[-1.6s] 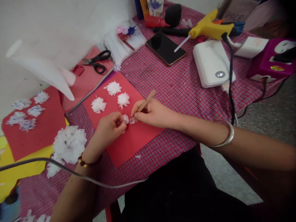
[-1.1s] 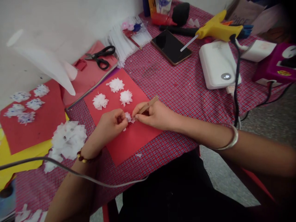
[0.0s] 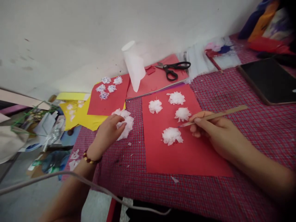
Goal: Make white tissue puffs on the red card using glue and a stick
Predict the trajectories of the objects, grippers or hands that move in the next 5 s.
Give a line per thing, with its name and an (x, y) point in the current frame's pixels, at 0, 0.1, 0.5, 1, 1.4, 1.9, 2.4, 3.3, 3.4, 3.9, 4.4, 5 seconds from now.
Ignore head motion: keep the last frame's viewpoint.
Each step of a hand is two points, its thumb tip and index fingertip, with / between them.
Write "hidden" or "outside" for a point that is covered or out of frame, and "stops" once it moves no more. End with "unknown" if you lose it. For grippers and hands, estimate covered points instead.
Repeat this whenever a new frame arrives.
wooden craft stick: (215, 116) (214, 116) (215, 114) (216, 135) (206, 137) (212, 133) (210, 138) (202, 137) (211, 147) (217, 134) (205, 138) (207, 143)
small white tissue piece: hidden hidden (125, 110) (159, 125) (163, 132) (164, 132) (168, 132) (176, 139) (177, 139) (184, 141) (177, 140) hidden
left hand: (126, 124)/(126, 125) (120, 118)/(123, 114) (126, 111)/(125, 114) (164, 130)/(162, 128) (166, 139)/(169, 132) (165, 135)/(170, 127) (166, 131)/(171, 127) (172, 137)/(173, 144) (171, 137)/(173, 143) (174, 144)/(169, 141) (170, 135)/(167, 138) (170, 132)/(166, 138)
right hand: (191, 118)/(189, 123) (192, 117)/(190, 122) (192, 116)/(191, 123) (191, 135)/(186, 134) (185, 137)/(179, 137) (188, 135)/(182, 133) (186, 135)/(177, 135) (184, 140)/(182, 140) (184, 143)/(185, 144) (193, 134)/(196, 136) (186, 140)/(187, 142) (186, 141)/(186, 143)

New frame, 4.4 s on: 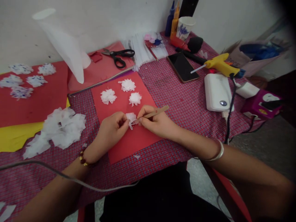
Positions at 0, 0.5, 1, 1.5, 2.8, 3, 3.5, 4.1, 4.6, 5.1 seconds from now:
wooden craft stick: (152, 114) (153, 117) (159, 106) (169, 87) (148, 115) (149, 112) (150, 105) (156, 97) (152, 107) (148, 116)
small white tissue piece: hidden hidden hidden (69, 113) (115, 117) (114, 115) (127, 119) (143, 116) (138, 122) hidden
left hand: (128, 121)/(126, 125) (126, 119)/(124, 125) (49, 118)/(51, 122) (76, 116)/(75, 120) (115, 121)/(112, 108) (117, 116)/(111, 109) (123, 125)/(127, 124) (132, 129)/(134, 123) (128, 122)/(128, 124) (127, 122)/(128, 123)

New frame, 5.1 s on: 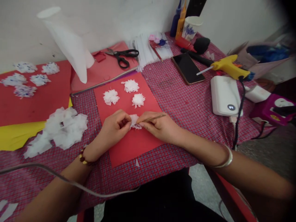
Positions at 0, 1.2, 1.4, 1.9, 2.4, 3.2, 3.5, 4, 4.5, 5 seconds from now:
wooden craft stick: (150, 119) (156, 98) (156, 99) (169, 109) (161, 106) (163, 103) (163, 99) (159, 100) (153, 114) (149, 121)
small white tissue piece: hidden hidden (53, 115) (128, 119) (130, 122) (138, 117) (133, 114) (140, 117) (134, 122) hidden
left hand: (128, 124)/(130, 126) (64, 123)/(65, 123) (56, 121)/(54, 123) (134, 125)/(133, 121) (130, 131)/(134, 121) (133, 123)/(139, 119) (128, 116)/(133, 115) (135, 124)/(133, 125) (133, 119)/(132, 123) (133, 119)/(131, 122)
right hand: (139, 123)/(138, 127) (144, 103)/(144, 109) (144, 103)/(145, 109) (147, 114)/(144, 120) (144, 111)/(140, 115) (144, 104)/(141, 115) (147, 104)/(143, 110) (146, 101)/(147, 107) (139, 122)/(136, 125) (136, 124)/(135, 128)

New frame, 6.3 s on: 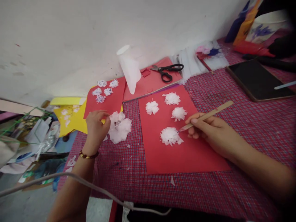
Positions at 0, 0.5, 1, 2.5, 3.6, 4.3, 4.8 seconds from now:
wooden craft stick: (206, 115) (207, 117) (206, 133) (212, 120) (204, 130) (210, 121) (211, 122)
small white tissue piece: hidden (111, 116) (161, 134) (178, 126) (182, 140) (183, 134) (180, 133)
left hand: (110, 117)/(111, 117) (109, 117)/(110, 119) (163, 139)/(164, 137) (173, 128)/(180, 128) (169, 135)/(168, 138) (154, 115)/(155, 124) (127, 130)/(125, 132)
right hand: (188, 118)/(187, 124) (188, 120)/(188, 125) (184, 136)/(179, 137) (197, 121)/(188, 122) (187, 136)/(185, 139) (195, 121)/(196, 127) (194, 122)/(194, 128)

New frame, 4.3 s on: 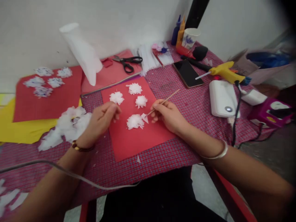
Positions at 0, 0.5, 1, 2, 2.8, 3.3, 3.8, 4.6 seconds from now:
wooden craft stick: (162, 103) (162, 103) (156, 126) hidden (159, 103) (158, 104) (157, 105) (160, 103)
small white tissue piece: (145, 118) (142, 117) (138, 131) hidden hidden hidden hidden hidden
left hand: (117, 104)/(120, 114) (89, 124)/(86, 127) (131, 134)/(135, 132) (132, 133)/(133, 130) (79, 122)/(81, 122) (77, 112)/(77, 115) (110, 111)/(107, 109) (78, 115)/(81, 116)
right hand: (153, 105)/(154, 110) (152, 106)/(152, 111) (143, 130)/(142, 133) (142, 138)/(138, 137) (146, 106)/(146, 111) (146, 107)/(145, 112) (147, 106)/(145, 110) (148, 106)/(146, 110)

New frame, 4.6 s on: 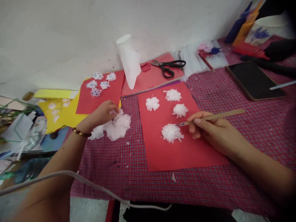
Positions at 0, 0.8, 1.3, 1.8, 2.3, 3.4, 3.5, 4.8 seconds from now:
wooden craft stick: (211, 117) (225, 123) (217, 124) (221, 120) (226, 119) (217, 128) (213, 129) (211, 113)
small white tissue piece: (114, 112) (169, 121) (173, 122) (176, 120) (187, 121) (190, 138) (187, 138) hidden
left hand: (116, 114)/(118, 115) (173, 127)/(171, 121) (179, 129)/(179, 126) (176, 124)/(180, 118) (180, 124)/(189, 119) (174, 132)/(170, 135) (174, 132)/(170, 135) (134, 124)/(135, 127)
right hand: (192, 118)/(188, 121) (205, 121)/(195, 124) (195, 125)/(188, 125) (206, 118)/(195, 120) (206, 118)/(195, 120) (198, 131)/(197, 134) (195, 131)/(196, 137) (196, 113)/(195, 119)

